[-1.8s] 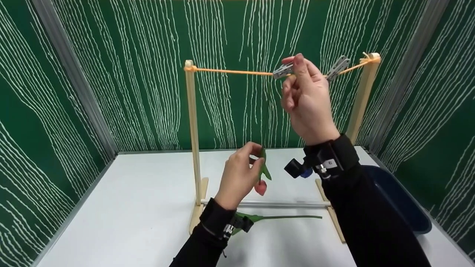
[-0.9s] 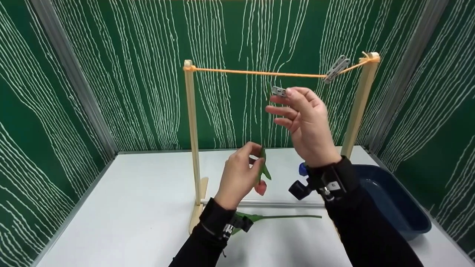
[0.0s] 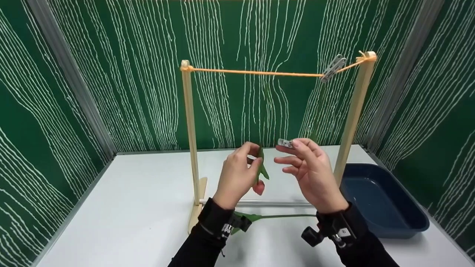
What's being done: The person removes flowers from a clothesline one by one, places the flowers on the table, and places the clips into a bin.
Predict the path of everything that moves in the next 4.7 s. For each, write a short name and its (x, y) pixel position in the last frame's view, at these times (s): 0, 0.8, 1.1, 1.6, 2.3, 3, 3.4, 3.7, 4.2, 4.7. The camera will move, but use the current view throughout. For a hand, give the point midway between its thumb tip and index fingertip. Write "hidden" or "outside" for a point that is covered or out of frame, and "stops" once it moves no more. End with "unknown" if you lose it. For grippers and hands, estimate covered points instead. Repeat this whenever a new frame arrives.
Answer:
gray clothespin: (286, 144) (297, 178) (303, 185) (322, 194) (350, 189) (364, 192) (360, 197) (361, 201) (364, 207) (368, 210)
right hand: (304, 143) (310, 172) (314, 180) (330, 190) (359, 185) (371, 192) (367, 200) (369, 204) (373, 208) (376, 205)

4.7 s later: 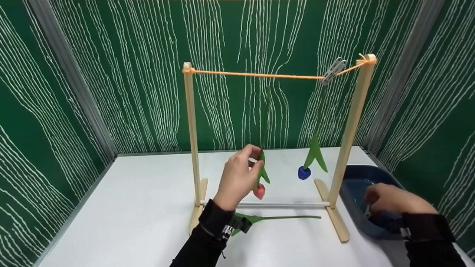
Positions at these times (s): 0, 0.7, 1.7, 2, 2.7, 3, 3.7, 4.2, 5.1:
pink tulip: (263, 153) (266, 155) (280, 170) (282, 176) (281, 180) (272, 183) (255, 210) (259, 223) (260, 224)
left hand: (272, 157) (275, 159) (286, 174) (288, 178) (287, 181) (278, 183) (261, 210) (263, 223) (264, 223)
right hand: (375, 207) (361, 183) (351, 160) (349, 157) (347, 165) (340, 174) (319, 210) (316, 220) (315, 216)

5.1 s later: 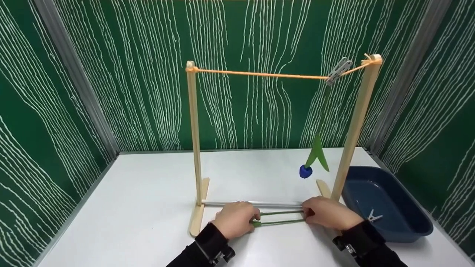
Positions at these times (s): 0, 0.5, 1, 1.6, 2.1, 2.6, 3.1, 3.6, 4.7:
pink tulip: (261, 224) (262, 224) (263, 225) (227, 225) stops
left hand: (265, 223) (267, 223) (270, 220) (296, 193) (312, 168) (322, 156) (326, 162) (319, 160) (320, 162)
right hand: (316, 217) (316, 217) (322, 210) (339, 197) (343, 192) (346, 189) (347, 186) (345, 172) (365, 77)

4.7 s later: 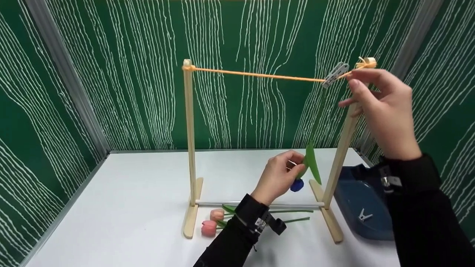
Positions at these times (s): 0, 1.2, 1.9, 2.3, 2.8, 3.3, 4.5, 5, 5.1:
gray clothespin: (335, 74) (331, 76) (332, 76) (332, 74) (338, 67) (346, 68) (340, 132) (330, 156) (330, 159)
right hand: (361, 79) (345, 66) (349, 66) (352, 64) (362, 56) (372, 59) (359, 131) (349, 152) (348, 155)

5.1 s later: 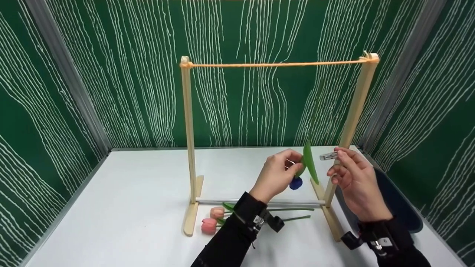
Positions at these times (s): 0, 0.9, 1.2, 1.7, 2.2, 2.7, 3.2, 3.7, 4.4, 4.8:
gray clothespin: (330, 156) (325, 170) (328, 174) (332, 184) (344, 187) (358, 187) (362, 195) (359, 204) (362, 209) (362, 209)
right hand: (348, 152) (338, 164) (340, 167) (343, 179) (354, 182) (367, 180) (368, 191) (365, 199) (369, 198) (368, 187)

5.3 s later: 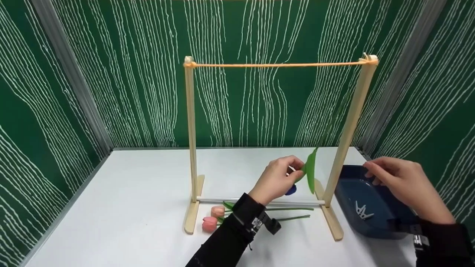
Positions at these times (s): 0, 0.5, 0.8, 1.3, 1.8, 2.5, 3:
blue tulip: (313, 154) (302, 168) (291, 182) (270, 199) (257, 218) (257, 231) (258, 229)
left hand: (313, 169) (298, 179) (286, 190) (263, 202) (249, 218) (249, 230) (250, 228)
right hand: (374, 166) (367, 159) (358, 161) (338, 187) (319, 209) (311, 223) (312, 219)

